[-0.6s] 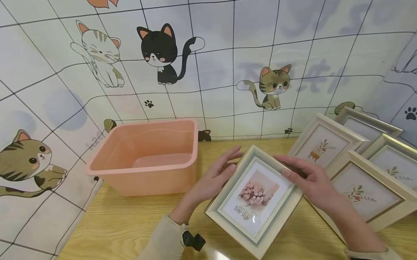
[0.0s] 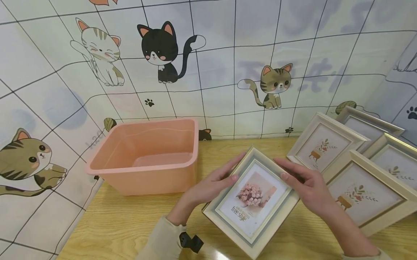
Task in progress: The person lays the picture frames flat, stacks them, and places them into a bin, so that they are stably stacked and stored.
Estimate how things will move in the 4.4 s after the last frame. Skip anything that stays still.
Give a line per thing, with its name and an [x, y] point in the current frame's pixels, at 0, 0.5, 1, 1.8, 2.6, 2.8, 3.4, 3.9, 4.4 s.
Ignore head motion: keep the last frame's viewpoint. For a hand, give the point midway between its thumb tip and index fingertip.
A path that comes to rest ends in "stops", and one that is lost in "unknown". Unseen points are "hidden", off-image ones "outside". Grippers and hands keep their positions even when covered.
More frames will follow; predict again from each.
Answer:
gold picture frame with pink flower photo: [252, 199] [256, 198] [259, 188] [254, 183] [248, 183] [248, 182] [247, 180] stops
left hand: [244, 164] [241, 172] [233, 173] [228, 164] [226, 163] stops
right hand: [281, 167] [285, 167] [291, 166] [288, 176] [280, 183] [280, 181] stops

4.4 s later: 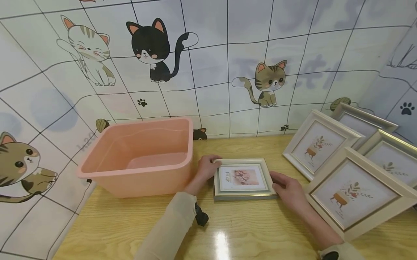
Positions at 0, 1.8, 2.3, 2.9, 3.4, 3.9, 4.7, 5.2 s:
cream picture frame with deer print: [352, 192] [352, 192] [352, 192] [351, 192] [346, 192] [325, 192] [268, 189] [261, 189]
left hand: [224, 160] [221, 164] [221, 164] [220, 162] [221, 158] [232, 155] [258, 147] [263, 148]
right hand: [275, 179] [323, 162] unknown

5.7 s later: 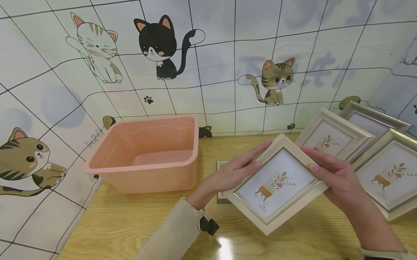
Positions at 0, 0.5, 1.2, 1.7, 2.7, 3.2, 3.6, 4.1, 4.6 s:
cream picture frame with deer print: [274, 183] [276, 181] [276, 176] [266, 168] [248, 174] stops
left hand: [269, 151] [264, 155] [252, 159] [238, 153] [226, 153] [226, 154] [225, 155] stops
right hand: [308, 159] [310, 156] [309, 153] [299, 156] [280, 173] [280, 175] stops

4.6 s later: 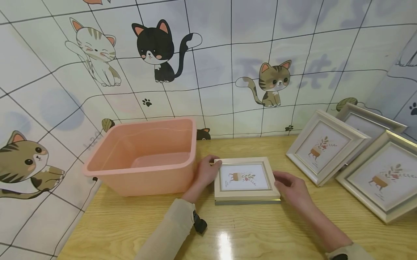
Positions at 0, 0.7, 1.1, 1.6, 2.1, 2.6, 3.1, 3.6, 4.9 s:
white picture frame with deer print: [324, 147] [324, 147] [324, 147] [324, 147] [324, 147] [322, 146] [323, 140] [306, 148] [270, 182]
left hand: [223, 160] [223, 160] [223, 160] [224, 160] [224, 160] [223, 160] [218, 154] [236, 143] [263, 150]
right hand: [277, 178] [300, 159] [343, 121] [366, 107] [354, 121] [345, 124] [355, 118] [340, 125] [301, 150]

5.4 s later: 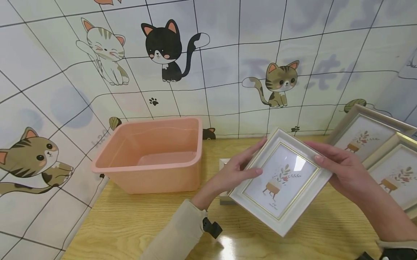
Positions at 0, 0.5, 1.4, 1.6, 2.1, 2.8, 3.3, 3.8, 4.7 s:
white picture frame with deer print: [280, 180] [279, 177] [279, 164] [273, 165] [256, 168] [250, 171] stops
left hand: [267, 154] [265, 154] [249, 155] [244, 151] [234, 148] [231, 152] stops
right hand: [312, 149] [313, 150] [316, 145] [310, 151] [293, 168] [283, 178] stops

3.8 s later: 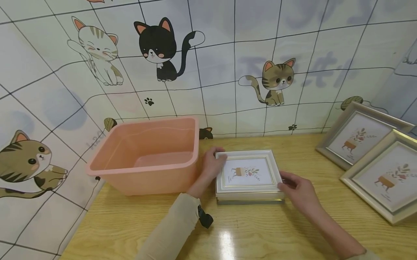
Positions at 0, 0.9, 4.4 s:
white picture frame with deer print: [248, 172] [248, 172] [228, 168]
gold picture frame with deer print: [394, 176] [394, 176] [357, 178]
left hand: [228, 153] [228, 154] [245, 143]
right hand: [282, 179] [282, 178] [402, 145]

